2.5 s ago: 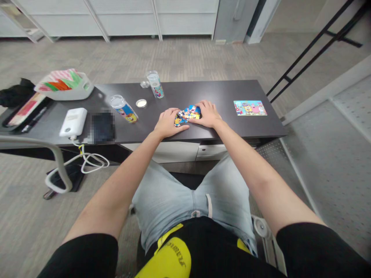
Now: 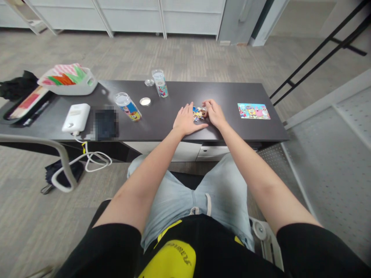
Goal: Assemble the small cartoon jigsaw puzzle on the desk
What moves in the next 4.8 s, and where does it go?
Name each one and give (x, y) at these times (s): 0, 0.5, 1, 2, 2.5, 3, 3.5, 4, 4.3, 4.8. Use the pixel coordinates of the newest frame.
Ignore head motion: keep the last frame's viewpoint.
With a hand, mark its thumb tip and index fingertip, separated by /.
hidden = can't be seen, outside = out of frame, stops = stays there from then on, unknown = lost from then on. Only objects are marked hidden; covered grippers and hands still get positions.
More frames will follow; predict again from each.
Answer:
bunch of colorful jigsaw pieces: (199, 114) (205, 114) (197, 114) (196, 115) (195, 113) (193, 116) (188, 115) stops
left hand: (205, 126)/(193, 103) (204, 117)/(203, 110) (188, 103)/(191, 103) (193, 115)/(193, 113) (192, 112)/(192, 108) (192, 101)/(194, 100) (171, 96)/(179, 102) (152, 114)/(134, 98) (133, 108)/(102, 109) (140, 112)/(126, 105)
right hand: (204, 99)/(201, 105) (213, 95)/(212, 102) (208, 98)/(211, 103) (196, 112)/(195, 113) (200, 108)/(199, 109) (185, 125)/(190, 106) (185, 119)/(189, 111) (185, 115)/(191, 112) (184, 115)/(192, 113) (187, 114)/(191, 116)

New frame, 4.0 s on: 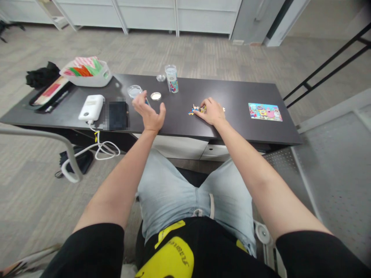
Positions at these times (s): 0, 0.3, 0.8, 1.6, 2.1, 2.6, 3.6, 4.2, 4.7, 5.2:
blue-labelled clear puzzle tube: (139, 97) (139, 97) (141, 98) (174, 104) (171, 104) (171, 105) (171, 104) (164, 99) stops
bunch of colorful jigsaw pieces: (198, 110) (197, 110) (196, 112) (196, 90) (188, 88) (185, 86) hidden hidden hidden hidden
small bunch of loose jigsaw pieces: hidden hidden hidden (217, 114) (217, 114) (217, 114) (217, 114) (217, 114) (193, 112) (194, 110)
left hand: (162, 109)/(146, 92) (145, 101)/(116, 101) (150, 106)/(138, 98) (173, 112)/(171, 98) (173, 112)/(170, 99) (173, 112)/(170, 101) (174, 112)/(170, 102) (172, 109)/(161, 98) (170, 107)/(161, 99) (170, 106)/(161, 99)
right hand: (194, 112)/(200, 109) (193, 112)/(201, 110) (196, 111)/(200, 113) (209, 70)/(199, 84) (206, 68)/(191, 80) (197, 65)/(184, 79) (201, 58)/(184, 72) (203, 109)/(211, 99) (185, 120)/(192, 102) (188, 111)/(190, 112)

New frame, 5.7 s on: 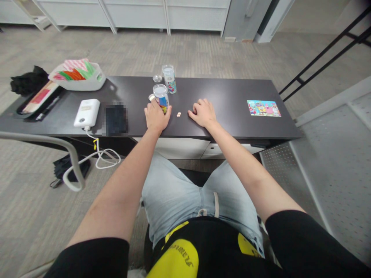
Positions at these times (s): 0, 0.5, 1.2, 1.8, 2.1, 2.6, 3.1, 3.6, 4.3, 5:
blue-labelled clear puzzle tube: (162, 98) (165, 99) (173, 101) (174, 103) (174, 102) (167, 99) stops
small bunch of loose jigsaw pieces: (195, 111) (194, 112) (189, 117) (189, 117) (189, 117) (189, 117) (187, 115) (193, 114) (190, 116) (192, 117)
left hand: (169, 107)/(159, 101) (171, 109)/(160, 100) (174, 111)/(166, 98) (175, 113)/(169, 101) (175, 112)/(168, 100) (172, 108)/(163, 101) stops
right hand: (189, 112)/(193, 115) (191, 111)/(193, 115) (192, 69)/(200, 86) (187, 39)/(180, 70) (192, 45)/(179, 70) (195, 91)/(200, 92) (184, 118)/(185, 108) (190, 115)/(197, 108) (188, 118)/(192, 117) (191, 116)/(195, 117)

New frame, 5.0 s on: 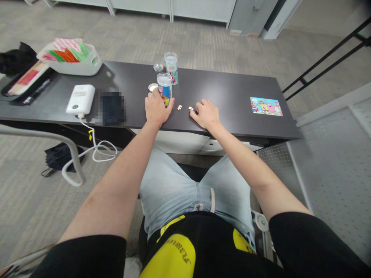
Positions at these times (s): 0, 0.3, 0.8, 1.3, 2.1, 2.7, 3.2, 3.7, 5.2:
blue-labelled clear puzzle tube: (165, 89) (165, 88) (165, 88) (165, 88) (168, 89) (177, 95) (178, 96) (178, 95) (170, 89)
small bunch of loose jigsaw pieces: (194, 110) (195, 111) (195, 110) (195, 110) (195, 110) (192, 73) (180, 71) hidden hidden
left hand: (172, 100)/(160, 92) (173, 100)/(159, 90) (173, 100)/(160, 89) (172, 100)/(160, 90) (174, 101)/(164, 92) (177, 106)/(171, 92) (177, 106)/(171, 93) (176, 106)/(171, 93) (174, 102)/(166, 92)
right hand: (191, 110)/(195, 112) (191, 110)/(195, 114) (193, 110)/(194, 114) (193, 110)/(194, 113) (192, 108)/(196, 117) (214, 48)/(197, 69) (205, 38)/(195, 63) (196, 49)/(190, 63) (204, 134)/(199, 135)

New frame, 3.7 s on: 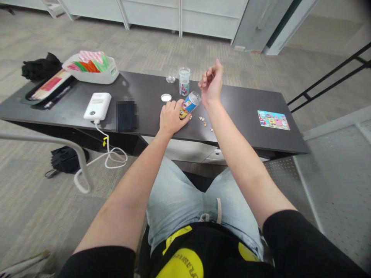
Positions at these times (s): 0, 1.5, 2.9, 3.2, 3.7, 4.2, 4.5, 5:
blue-labelled clear puzzle tube: (189, 105) (182, 99) (187, 106) (188, 105) (184, 101) stops
right hand: (211, 66)/(203, 76) (213, 143)/(208, 145) (185, 96)/(193, 96) (191, 92)/(191, 91) (218, 145)/(217, 140) (204, 121)/(201, 122) (203, 133)/(200, 126) (212, 143)/(205, 142)

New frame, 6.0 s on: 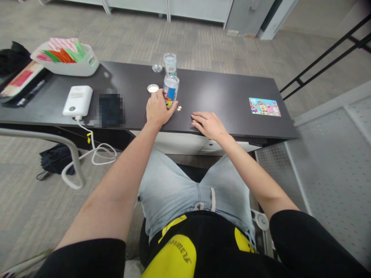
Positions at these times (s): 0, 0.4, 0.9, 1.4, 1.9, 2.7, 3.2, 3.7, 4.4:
blue-labelled clear puzzle tube: (170, 90) (170, 91) (172, 93) (175, 94) (174, 95) (159, 90) (172, 95) (173, 98) (124, 84)
assembled pink and turquoise cartoon puzzle: (265, 107) (265, 107) (265, 107) (265, 107) (265, 107) (265, 107) (265, 107) (265, 107) (257, 105)
left hand: (175, 103)/(166, 94) (175, 103)/(167, 94) (175, 104)/(167, 94) (176, 107)/(169, 95) (176, 107)/(168, 95) (169, 100)/(158, 92) (174, 106)/(167, 95) (176, 108)/(168, 97) (139, 92)/(125, 88)
right hand: (192, 124)/(189, 118) (199, 133)/(189, 130) (203, 126)/(194, 122) (186, 70)/(180, 65) (171, 76)/(166, 75) (180, 129)/(175, 117) (197, 128)/(190, 128) (182, 82)/(182, 73) (247, 113)/(251, 108)

